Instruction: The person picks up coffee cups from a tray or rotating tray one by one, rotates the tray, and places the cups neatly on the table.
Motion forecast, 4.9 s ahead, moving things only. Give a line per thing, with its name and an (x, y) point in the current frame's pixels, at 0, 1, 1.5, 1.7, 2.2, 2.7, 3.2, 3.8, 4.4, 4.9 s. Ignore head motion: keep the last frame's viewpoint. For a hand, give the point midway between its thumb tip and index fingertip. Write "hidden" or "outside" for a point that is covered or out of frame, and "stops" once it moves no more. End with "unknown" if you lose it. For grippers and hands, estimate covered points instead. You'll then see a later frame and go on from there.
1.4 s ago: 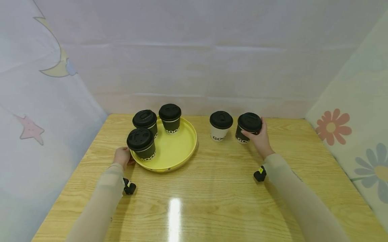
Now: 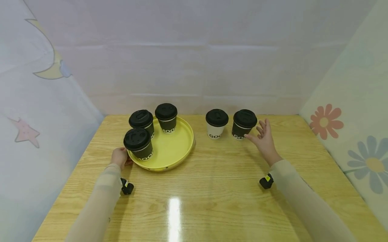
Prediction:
right hand: (262, 125) (256, 133) (248, 133) (244, 133) (233, 133) (224, 133) (217, 134) (209, 136) (199, 137) (193, 139)

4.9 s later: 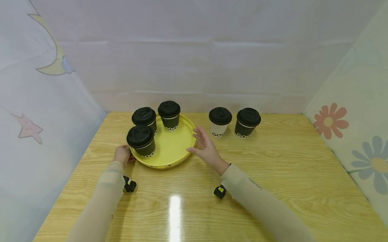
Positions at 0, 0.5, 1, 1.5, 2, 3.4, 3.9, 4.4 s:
right hand: (197, 137) (193, 138) (186, 139) (180, 140) (173, 141) (158, 139) (155, 137) (151, 136)

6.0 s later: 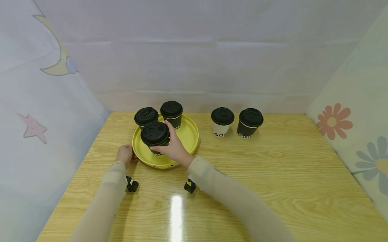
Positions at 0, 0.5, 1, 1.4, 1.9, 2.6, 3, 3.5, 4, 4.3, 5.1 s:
black lidded coffee cup: (156, 138) (163, 138) (173, 137) (180, 136) (186, 136) (197, 134) (203, 133) (211, 132) (217, 133) (222, 133) (235, 135)
right hand: (162, 133) (169, 133) (180, 132) (187, 130) (193, 131) (206, 128) (213, 127) (221, 127) (227, 127) (233, 127) (247, 130)

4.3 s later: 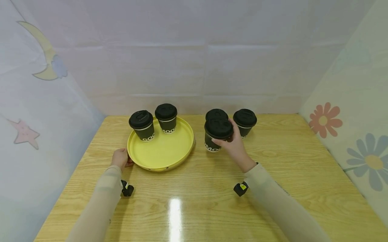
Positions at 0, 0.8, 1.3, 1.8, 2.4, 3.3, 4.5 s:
black lidded coffee cup: (217, 134) (230, 135) (240, 138) (249, 139) (264, 140) (273, 133) (275, 126)
right hand: (227, 128) (240, 131) (250, 132) (261, 135) (276, 135) (286, 129) (287, 121)

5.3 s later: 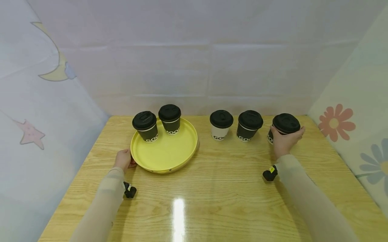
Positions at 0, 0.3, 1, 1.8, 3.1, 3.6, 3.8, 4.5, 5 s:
right hand: (295, 125) (297, 126) (291, 139) (263, 144) (233, 141) (221, 137) (216, 136) (204, 132) (199, 129)

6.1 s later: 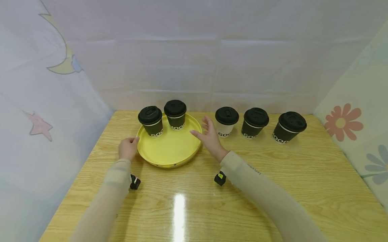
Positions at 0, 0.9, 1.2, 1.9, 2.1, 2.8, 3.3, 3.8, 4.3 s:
left hand: (139, 139) (141, 146) (141, 147) (140, 144) (141, 146) (141, 149) (140, 142) (140, 145) (142, 151)
right hand: (203, 123) (201, 125) (201, 126) (194, 126) (193, 127) (186, 129) unknown

